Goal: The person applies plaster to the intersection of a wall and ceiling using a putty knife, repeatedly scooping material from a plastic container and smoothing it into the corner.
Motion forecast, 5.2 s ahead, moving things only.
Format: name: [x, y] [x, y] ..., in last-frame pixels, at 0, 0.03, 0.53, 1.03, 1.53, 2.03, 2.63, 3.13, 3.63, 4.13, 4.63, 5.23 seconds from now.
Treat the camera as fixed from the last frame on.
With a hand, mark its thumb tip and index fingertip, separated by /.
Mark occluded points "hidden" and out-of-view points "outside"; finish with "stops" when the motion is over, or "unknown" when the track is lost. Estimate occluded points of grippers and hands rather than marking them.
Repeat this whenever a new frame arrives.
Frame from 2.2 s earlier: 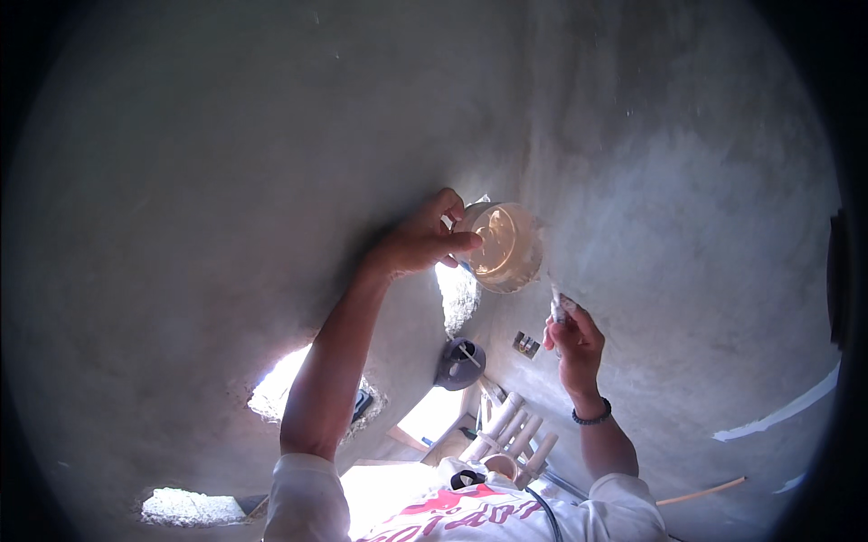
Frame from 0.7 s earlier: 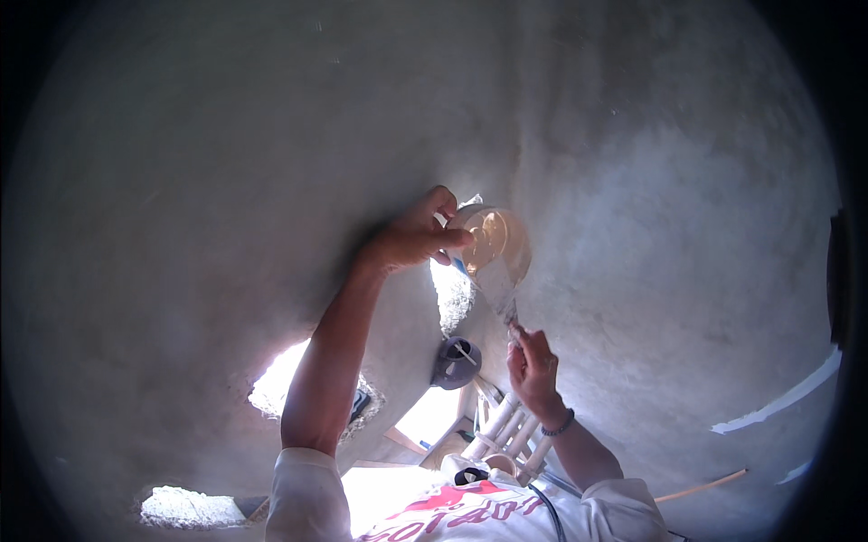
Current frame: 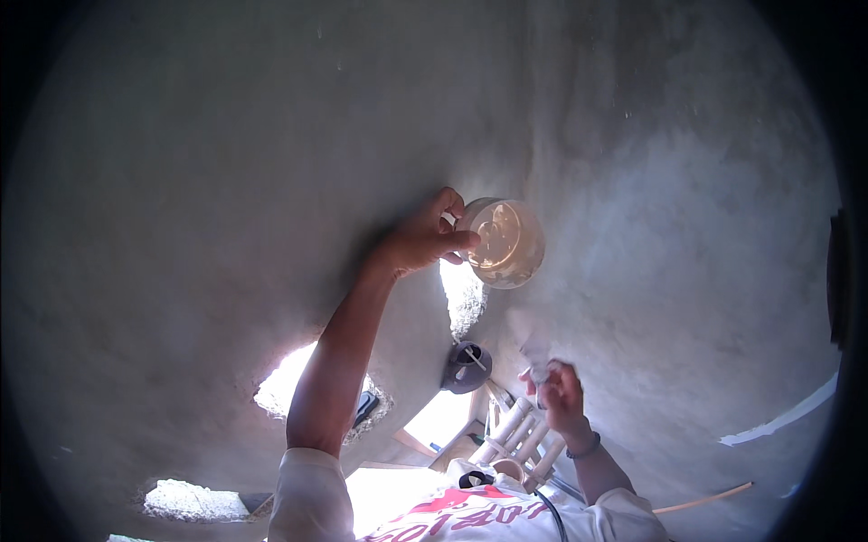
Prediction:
plaster-covered putty knife: [536, 359] [547, 355] [501, 334] [551, 315] [494, 324] [493, 343] [496, 312] [479, 347] [553, 299] [517, 314] [520, 330] outside
left hand: [477, 238]/[461, 215] [475, 239]/[461, 217] [472, 244]/[459, 220] [474, 254]/[460, 223] [473, 245]/[458, 223] [474, 247]/[458, 225] [472, 238]/[457, 216] [473, 238]/[457, 216] [471, 260]/[458, 221] [475, 263]/[464, 225] [469, 254]/[460, 224] [472, 263]/[457, 228]
right hand: [538, 380]/[537, 362] [547, 369]/[545, 349] [504, 353]/[502, 344] [549, 351]/[551, 328] [490, 341]/[497, 319] [496, 363]/[499, 342] [498, 322]/[491, 320] [487, 358]/[485, 357] [567, 325]/[568, 295] [533, 338]/[529, 311] [536, 350]/[525, 322] outside

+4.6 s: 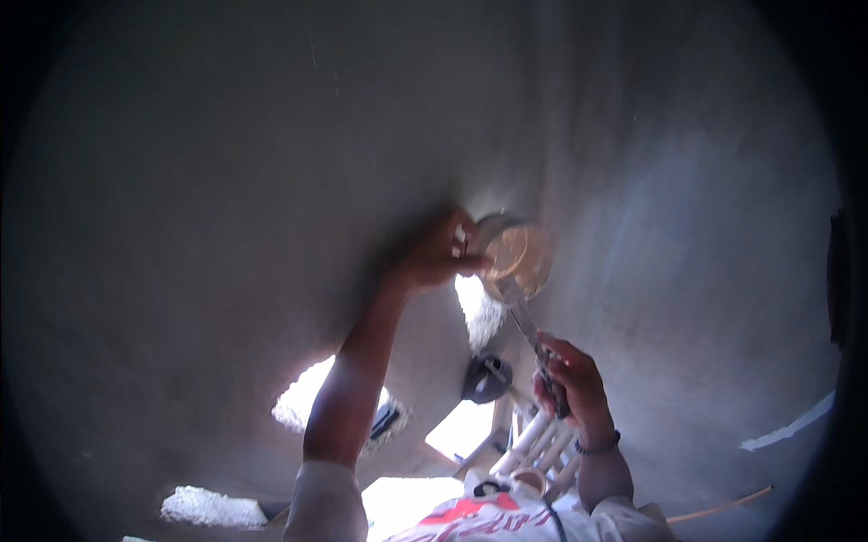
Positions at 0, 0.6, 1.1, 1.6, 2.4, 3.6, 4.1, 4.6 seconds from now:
plaster-covered putty knife: [534, 341] outside outside outside outside outside outside outside
left hand: [483, 267]/[473, 236] [486, 275]/[471, 240] [487, 281]/[476, 242] [490, 281]/[480, 244] [492, 275]/[475, 251] [495, 274]/[481, 244] [496, 276]/[477, 249] [495, 280]/[479, 254]
right hand: [551, 362]/[540, 333] outside outside outside outside outside outside outside

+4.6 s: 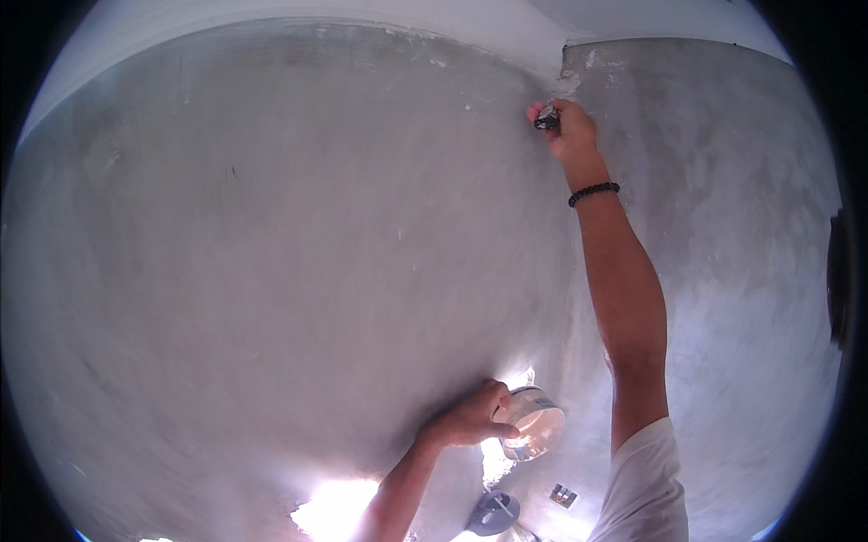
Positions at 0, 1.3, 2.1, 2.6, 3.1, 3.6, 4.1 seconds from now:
round translucent plastic container: [529, 424] [531, 424] [538, 426] [532, 427] [553, 410] [549, 417] [551, 421]
plaster-covered putty knife: [556, 103] [549, 96] [543, 89] [539, 69] [446, 24] [597, 177] [592, 167]
left hand: [514, 435]/[503, 408] [518, 435]/[507, 409] [524, 433]/[513, 409] [539, 429]/[537, 393] [526, 427]/[525, 396] [541, 424]/[531, 400] [540, 428]/[529, 406]
right hand: [551, 101]/[551, 100] [542, 92]/[550, 90] [539, 82]/[539, 83] [536, 60]/[519, 56] [445, 14]/[425, 8] [601, 205]/[583, 187] [604, 177]/[583, 162]

